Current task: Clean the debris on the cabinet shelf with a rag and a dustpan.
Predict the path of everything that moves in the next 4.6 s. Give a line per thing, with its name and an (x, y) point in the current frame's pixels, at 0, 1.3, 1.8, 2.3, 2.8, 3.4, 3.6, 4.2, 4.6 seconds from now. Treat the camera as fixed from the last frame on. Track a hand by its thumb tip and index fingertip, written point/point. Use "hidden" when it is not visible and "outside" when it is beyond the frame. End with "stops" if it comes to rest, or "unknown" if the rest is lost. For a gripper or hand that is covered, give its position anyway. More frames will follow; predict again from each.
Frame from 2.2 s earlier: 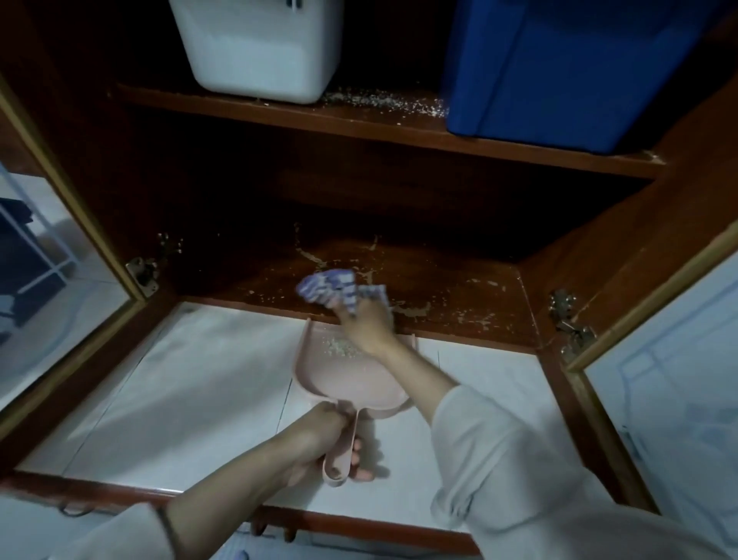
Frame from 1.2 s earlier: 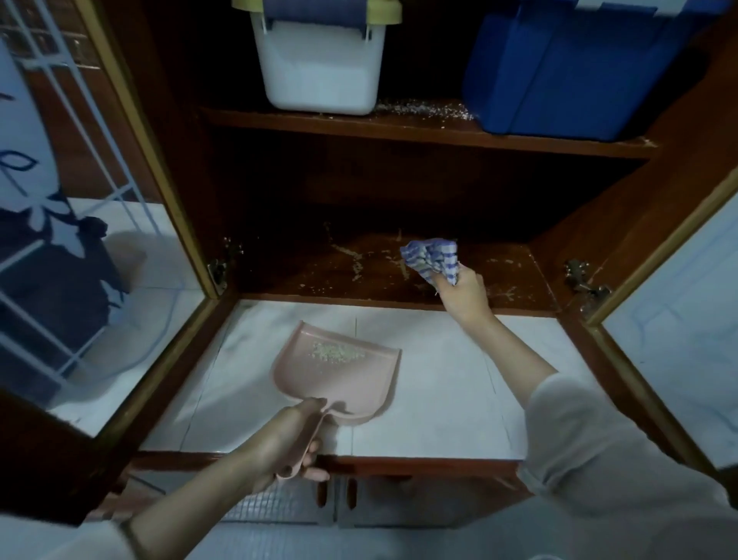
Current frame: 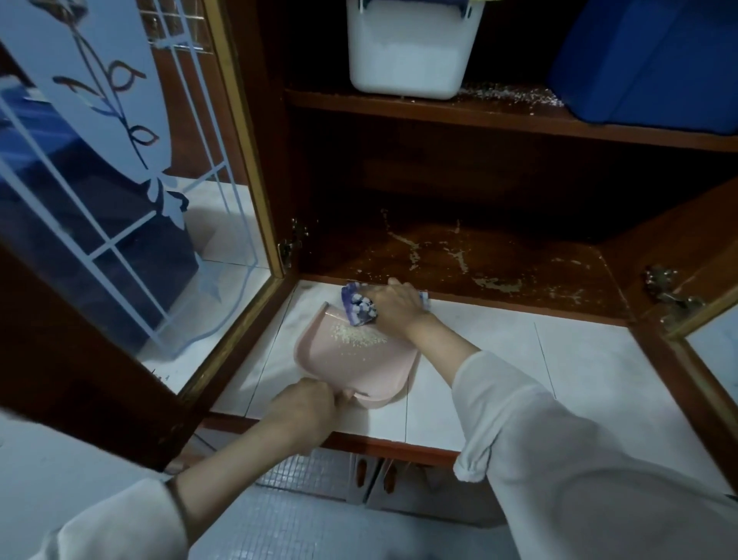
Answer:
pink plastic dustpan: (355, 359) (396, 343) (398, 345) (401, 347) (406, 349) (419, 351) stops
blue and white checkered rag: (364, 304) (541, 336) (534, 323) (528, 309) (533, 313) (519, 314) (513, 307) (517, 305) (484, 317)
left hand: (348, 382)/(326, 405) (390, 362)/(363, 390) unknown
right hand: (368, 308)/(354, 282) (546, 337)/(540, 317) unknown

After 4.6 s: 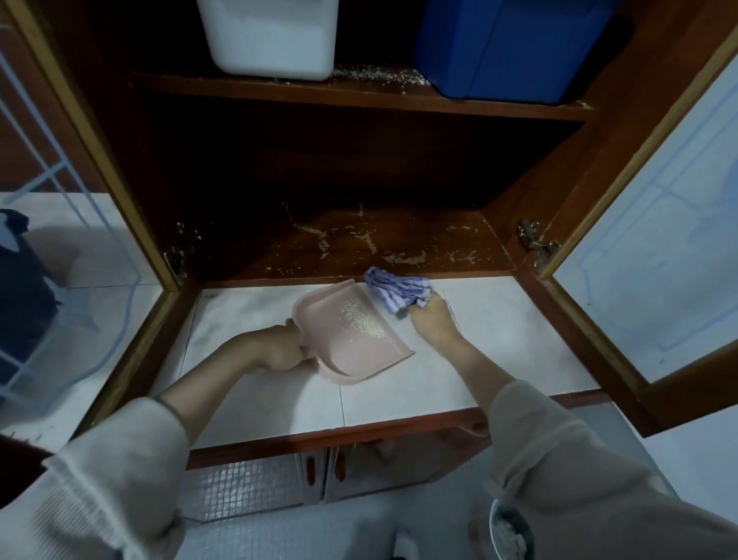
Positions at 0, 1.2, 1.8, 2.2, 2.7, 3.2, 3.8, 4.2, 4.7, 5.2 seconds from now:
pink plastic dustpan: (348, 334) (347, 333) (348, 334) (343, 337) (342, 338) (347, 337) (329, 342) (336, 339) (354, 311) (455, 354)
blue and white checkered rag: (398, 290) (420, 264) (417, 267) (376, 277) (368, 287) (378, 289) (452, 293) (439, 302) (450, 302) (450, 302)
left hand: (317, 345)/(302, 323) (315, 345)/(300, 324) (320, 344)/(306, 325) (316, 346)/(298, 324) (316, 347)/(298, 326) (313, 348)/(299, 327) (297, 356)/(293, 350) (307, 351)/(302, 364) (338, 332)/(334, 351) (409, 317)/(387, 290)
right hand: (410, 307)/(404, 294) (421, 279)/(420, 270) (421, 289)/(421, 281) (379, 286)/(364, 295) (378, 307)/(370, 304) (390, 306)/(379, 302) (461, 280)/(453, 287) (455, 305)/(451, 305) (401, 322)/(413, 322) (519, 352)/(518, 333)

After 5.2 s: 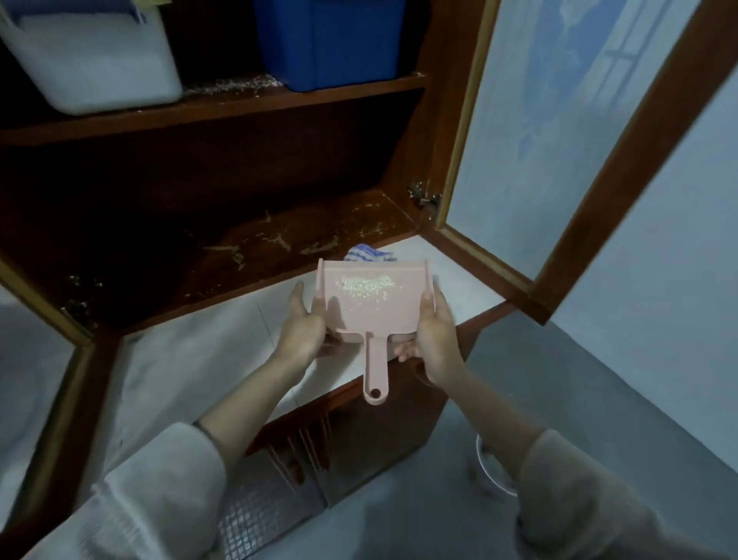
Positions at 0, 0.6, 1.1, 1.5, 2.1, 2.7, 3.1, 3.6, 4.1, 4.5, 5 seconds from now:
pink plastic dustpan: (374, 309) (548, 392) (587, 427) (558, 445) (530, 456) (532, 459) (538, 462) (558, 445) (593, 427) (549, 398) (388, 310)
left hand: (322, 290)/(299, 275) (501, 364)/(497, 342) (539, 416)/(538, 408) (519, 432)/(514, 427) (506, 439)/(504, 444) (506, 442)/(504, 447) (510, 444)/(507, 449) (519, 434)/(522, 429) (541, 414)/(537, 394) (502, 378)/(492, 367) (342, 313)/(329, 301)
right hand: (422, 289)/(421, 276) (605, 401)/(581, 399) (634, 447)/(612, 444) (593, 468)/(580, 462) (556, 477)/(544, 476) (556, 480)/(544, 483) (563, 484)/(551, 487) (592, 468)/(580, 464) (641, 449)/(625, 441) (604, 409)/(582, 408) (440, 298)/(430, 294)

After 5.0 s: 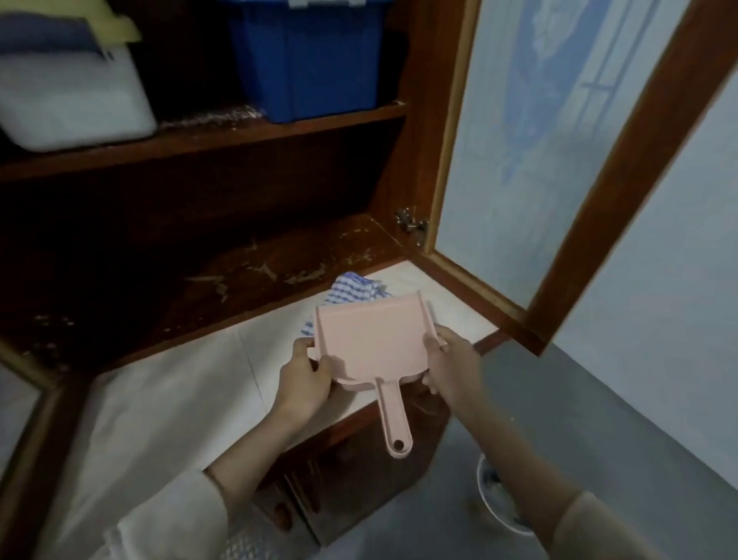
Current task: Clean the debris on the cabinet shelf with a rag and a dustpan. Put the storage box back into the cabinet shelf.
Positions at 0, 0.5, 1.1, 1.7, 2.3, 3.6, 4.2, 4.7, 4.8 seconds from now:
pink plastic dustpan: (376, 349) (250, 380) (266, 378) (266, 378) (263, 393) (379, 323) (380, 316) stops
blue and white checkered rag: (349, 293) (349, 293) (350, 328) (259, 321) (258, 372) (367, 304) stops
left hand: (329, 349)/(316, 336) (193, 409)/(192, 397) (239, 344)/(248, 338) (225, 327)/(230, 331) (206, 387)/(195, 385) (345, 309)/(324, 307) (267, 401)/(266, 409) outside outside
right hand: (432, 332)/(422, 327) (304, 354)/(298, 348) (352, 315)/(367, 310) (263, 305)/(265, 309) (292, 345)/(299, 341) (404, 278)/(404, 274) (363, 336)/(363, 338) (251, 517)/(261, 520) (224, 539)/(234, 539)

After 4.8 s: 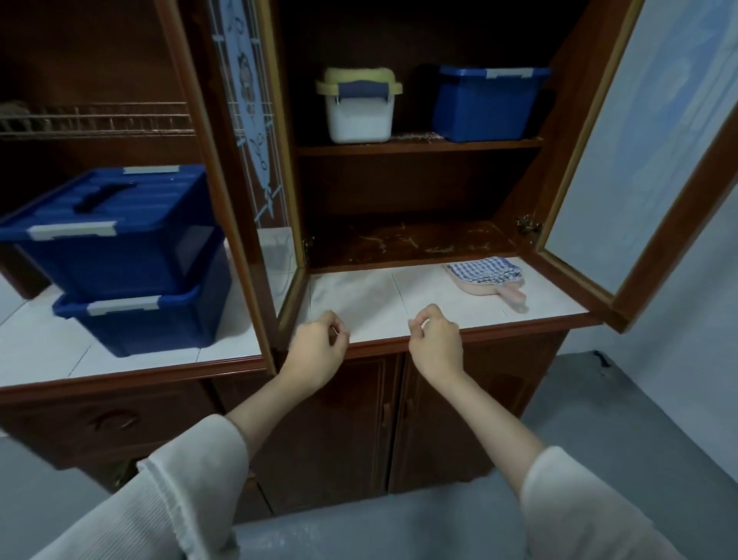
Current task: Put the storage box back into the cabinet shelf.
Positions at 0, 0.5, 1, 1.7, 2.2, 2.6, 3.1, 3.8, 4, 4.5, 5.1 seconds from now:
blue storage box with black handle: (118, 229) (118, 229) (118, 229) (117, 227) (117, 230) (84, 235) (47, 335) (223, 530) (295, 538) (436, 435) (454, 279)
left hand: (344, 325)/(344, 331) (253, 312)/(253, 321) (76, 293)/(75, 303) (18, 211)/(3, 212) (23, 236)/(42, 229) outside outside (91, 531)/(120, 492) (186, 525)/(206, 491) (360, 393)/(365, 374) (399, 248)/(393, 242)
right hand: (414, 317)/(416, 322) (314, 317)/(316, 324) (144, 298)/(150, 307) (149, 208)/(191, 191) (167, 218)/(191, 200) (145, 216)/(152, 235) (114, 305)/(117, 308) (299, 500)/(317, 458) (378, 514)/(391, 474) (525, 424)/(533, 401) (515, 255)/(519, 250)

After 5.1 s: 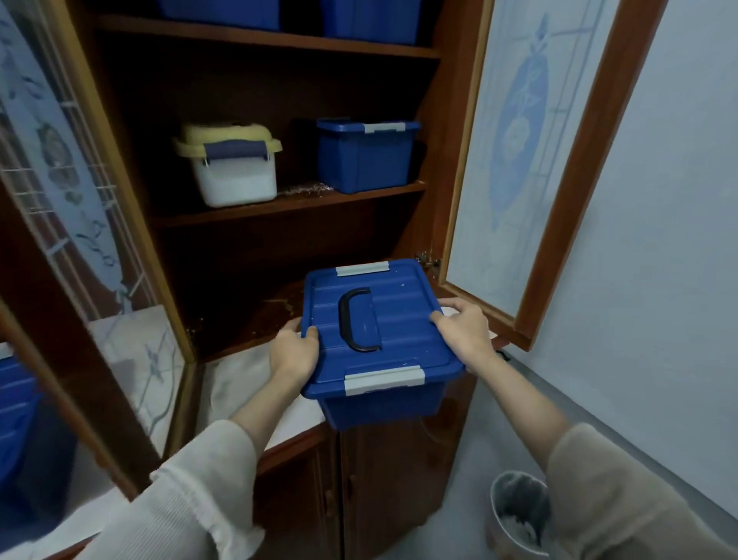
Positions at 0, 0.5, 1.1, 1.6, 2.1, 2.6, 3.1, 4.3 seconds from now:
blue storage box with black handle: (376, 342) (366, 268) (367, 266) (372, 257) (386, 247) (389, 244) (390, 243) (386, 262)
left hand: (311, 324)/(302, 315) (312, 261)/(298, 258) (321, 268)/(306, 266) (351, 296)/(333, 271) (357, 280)/(355, 260) (359, 270)/(358, 252) (360, 263)/(359, 246) (315, 372)/(307, 326)
right hand: (432, 309)/(434, 301) (405, 253)/(400, 248) (395, 253)/(395, 249) (382, 288)/(365, 273) (391, 270)/(379, 261) (390, 259)/(379, 248) (389, 258)/(379, 247) (356, 339)/(366, 297)

